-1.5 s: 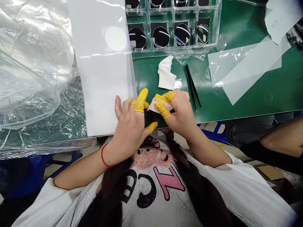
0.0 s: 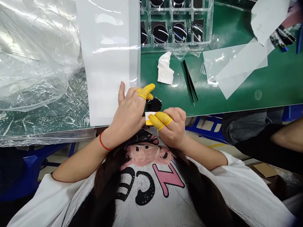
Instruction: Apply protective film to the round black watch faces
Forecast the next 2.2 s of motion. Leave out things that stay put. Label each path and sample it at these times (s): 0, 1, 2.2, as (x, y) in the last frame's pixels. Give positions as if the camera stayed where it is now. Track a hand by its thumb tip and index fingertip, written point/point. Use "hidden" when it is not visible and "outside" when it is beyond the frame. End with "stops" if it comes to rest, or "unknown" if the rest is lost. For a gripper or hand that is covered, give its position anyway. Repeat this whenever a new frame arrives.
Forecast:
small folded white wipe: (151, 117) (159, 110) (152, 94)
left hand: (148, 109)/(156, 91) (153, 112)/(156, 88) (158, 113)/(156, 83)
right hand: (156, 120)/(149, 121) (165, 110)/(164, 109) (157, 91)/(153, 96)

